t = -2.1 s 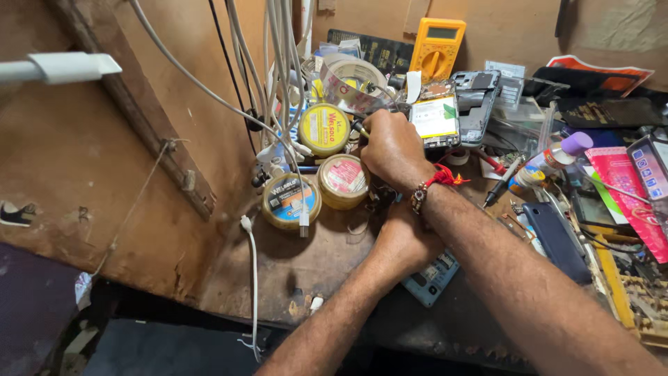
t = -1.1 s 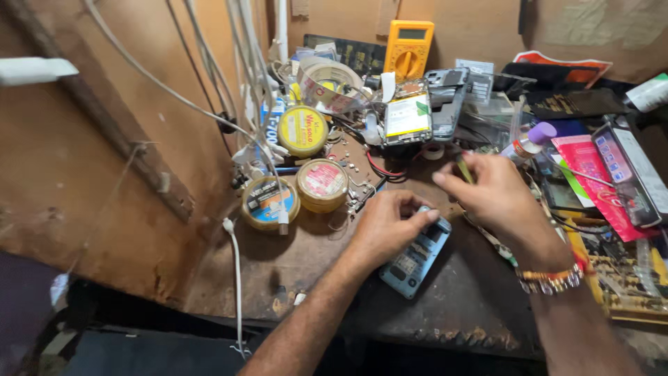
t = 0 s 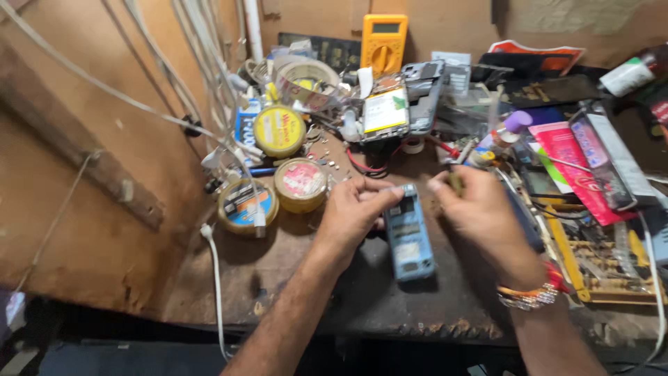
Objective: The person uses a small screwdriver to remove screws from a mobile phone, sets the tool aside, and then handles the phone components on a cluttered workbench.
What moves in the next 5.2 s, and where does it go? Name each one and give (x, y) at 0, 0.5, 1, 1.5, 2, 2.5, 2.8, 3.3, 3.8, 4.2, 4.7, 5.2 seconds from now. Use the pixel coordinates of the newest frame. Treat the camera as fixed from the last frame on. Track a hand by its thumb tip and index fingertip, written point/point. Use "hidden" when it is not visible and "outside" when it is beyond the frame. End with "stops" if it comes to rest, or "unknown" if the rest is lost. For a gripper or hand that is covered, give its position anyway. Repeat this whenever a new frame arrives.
small yellow screwdriver with black cap: (457, 186) (436, 186) (431, 189) (436, 190) (443, 174) (441, 174) (440, 179) (437, 179) (431, 178) (420, 162) (417, 161) (412, 167)
right hand: (432, 184)/(433, 189) (412, 182)/(412, 187) (401, 186)/(402, 188) (406, 189)/(402, 188) (424, 173)/(418, 170) (432, 171)/(463, 146) (433, 177)/(464, 155) (429, 178)/(459, 155) (419, 175)/(447, 150) (407, 172)/(416, 144) (398, 168)/(416, 147) (400, 176)/(403, 151)

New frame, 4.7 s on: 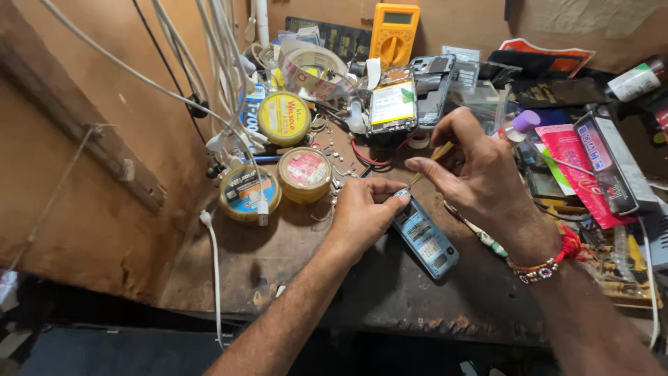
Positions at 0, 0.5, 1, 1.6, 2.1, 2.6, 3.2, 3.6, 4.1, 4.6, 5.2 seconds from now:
light blue keypad mobile phone: (424, 234) (424, 235) (424, 236) (427, 235) (425, 235) (426, 234) (426, 235) (426, 224) (427, 231) (407, 224) (407, 224)
small yellow screwdriver with black cap: (436, 157) (432, 162) (439, 161) (440, 162) (441, 159) (441, 163) (444, 160) (536, 155) (609, 238) (529, 232) (427, 229)
left hand: (407, 198)/(406, 190) (404, 201)/(404, 192) (406, 199)/(407, 190) (407, 199)/(408, 191) (407, 198)/(406, 189) (408, 197)/(409, 189) (410, 198)/(410, 190) (405, 192)/(406, 184) (417, 246)/(415, 204) (402, 119)/(429, 118) (343, 61)/(353, 44)
right hand: (416, 163)/(438, 141) (419, 170)/(425, 144) (419, 167)/(433, 145) (426, 167)/(440, 142) (423, 166)/(440, 146) (424, 163)/(449, 146) (431, 165)/(447, 145) (523, 139)/(574, 107) (607, 224)/(657, 208) (520, 221)/(562, 202) (404, 227)/(403, 228)

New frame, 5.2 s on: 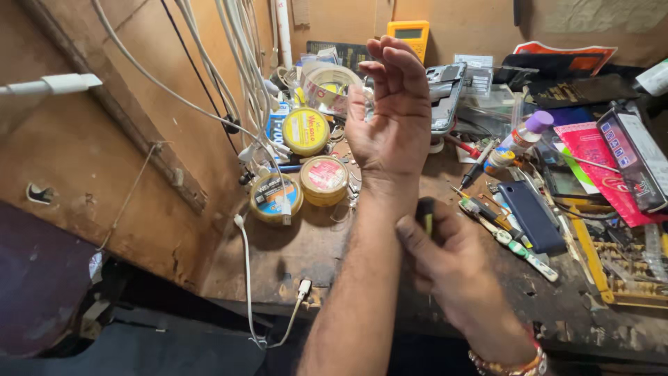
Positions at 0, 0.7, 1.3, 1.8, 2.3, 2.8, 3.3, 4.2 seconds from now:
small yellow screwdriver with black cap: (428, 225) (403, 163) (371, 152) (350, 147) (330, 162) (326, 166) (436, 176) (483, 223)
round tin with pink and white label: (325, 180) (321, 176) (303, 175) (297, 175) (297, 176) (298, 174) (287, 176) (300, 176)
round tin with blue and black label: (277, 197) (277, 197) (258, 198) (251, 199) stops
left hand: (348, 82)/(354, 68) (360, 202)/(342, 172) (338, 221)/(327, 182) (327, 216)/(313, 177) (326, 211)/(317, 177) (326, 211)/(317, 176) (339, 206)/(338, 180) (425, 246)/(412, 187)
right hand: (406, 223)/(407, 225) (379, 163)/(383, 161) (357, 159)/(355, 150) (331, 154)/(345, 149) (327, 167)/(334, 162) (329, 171)/(338, 165) (423, 180)/(430, 181) (448, 218)/(448, 214)

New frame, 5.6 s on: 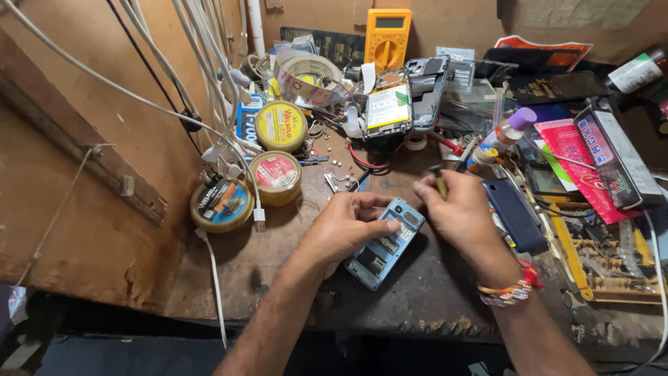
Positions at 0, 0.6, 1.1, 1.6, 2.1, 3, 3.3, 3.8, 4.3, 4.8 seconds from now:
light blue keypad mobile phone: (385, 243) (387, 209) (385, 212) (381, 215) (380, 214) (379, 213) (360, 202) (380, 216) (392, 225) (389, 223)
small yellow screwdriver with black cap: (443, 188) (455, 213) (442, 207) (430, 204) (426, 204) (445, 200) (400, 199) (441, 196) stops
dark blue phone back cover: (514, 214) (514, 214) (514, 214) (514, 214) (514, 214) (514, 214) (514, 214) (514, 214) (499, 210) (501, 212)
left hand: (399, 227)/(403, 207) (367, 181)/(362, 185) (380, 202)/(360, 185) (375, 205)/(365, 175) (375, 204)/(365, 175) (375, 201)/(361, 185) (354, 187)/(346, 173) (372, 185)/(376, 179) (388, 194)/(392, 186) (384, 193)/(390, 186)
right hand: (417, 183)/(422, 187) (428, 201)/(426, 212) (413, 196)/(412, 201) (400, 196)/(403, 201) (399, 197)/(402, 201) (423, 193)/(430, 199) (408, 206)/(404, 188) (501, 208)/(524, 202) (488, 219)/(519, 215) (489, 222)/(524, 216)

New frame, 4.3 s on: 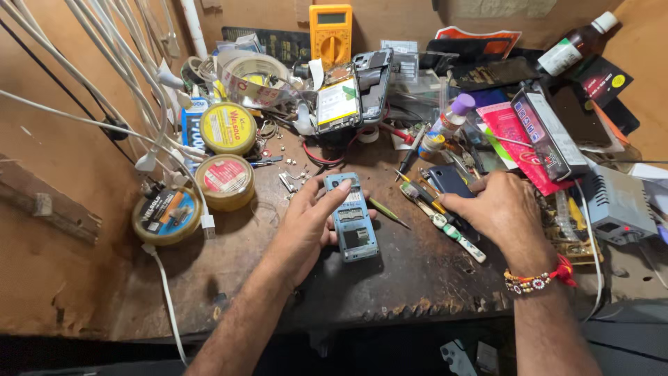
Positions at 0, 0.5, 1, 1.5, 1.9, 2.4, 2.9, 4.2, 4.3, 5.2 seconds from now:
light blue keypad mobile phone: (351, 216) (348, 215) (355, 214) (358, 213) (357, 213) (357, 211) (352, 215) (358, 210) (359, 210) (363, 198)
dark blue phone back cover: (454, 192) (455, 194) (477, 164) (472, 170) (471, 168) (356, 208) (348, 212) (359, 207) (360, 206) (362, 196)
left hand: (343, 185)/(349, 178) (339, 185)/(347, 178) (346, 196)/(350, 179) (350, 195)/(355, 180) (344, 189)/(355, 180) (317, 171)/(350, 176) (348, 198)/(349, 177) (337, 158)/(350, 159) (326, 155)/(350, 155) (338, 170)/(348, 159)
right hand: (445, 202)/(474, 195) (446, 205)/(478, 196) (466, 180)/(495, 168) (486, 160)/(486, 173) (489, 170)/(474, 166) (347, 224)/(368, 191) (364, 222)/(381, 197) (364, 227)/(362, 218) (364, 228)/(363, 217) (377, 223)/(374, 194)

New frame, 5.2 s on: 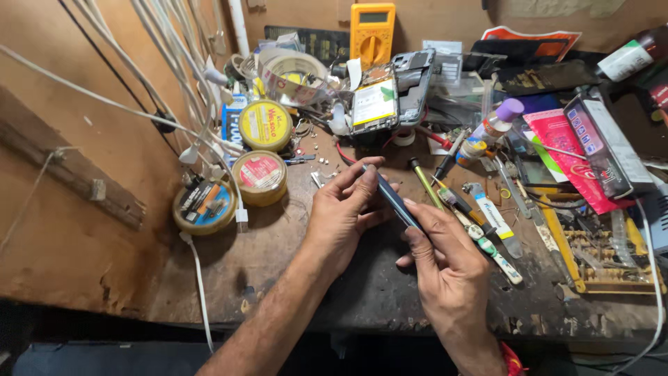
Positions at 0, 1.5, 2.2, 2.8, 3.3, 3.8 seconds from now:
light blue keypad mobile phone: (395, 203) (403, 205) (393, 198) (477, 178) (561, 110) (541, 90)
left hand: (370, 172)/(381, 161) (396, 211)/(379, 159) (389, 201)/(380, 165) (419, 175)/(415, 148) (455, 197)/(443, 148) (451, 191)/(437, 150)
right hand: (408, 230)/(407, 200) (435, 214)/(420, 189) (409, 219)/(409, 191) (454, 200)/(479, 177) (539, 118)/(570, 120) (518, 107)/(555, 99)

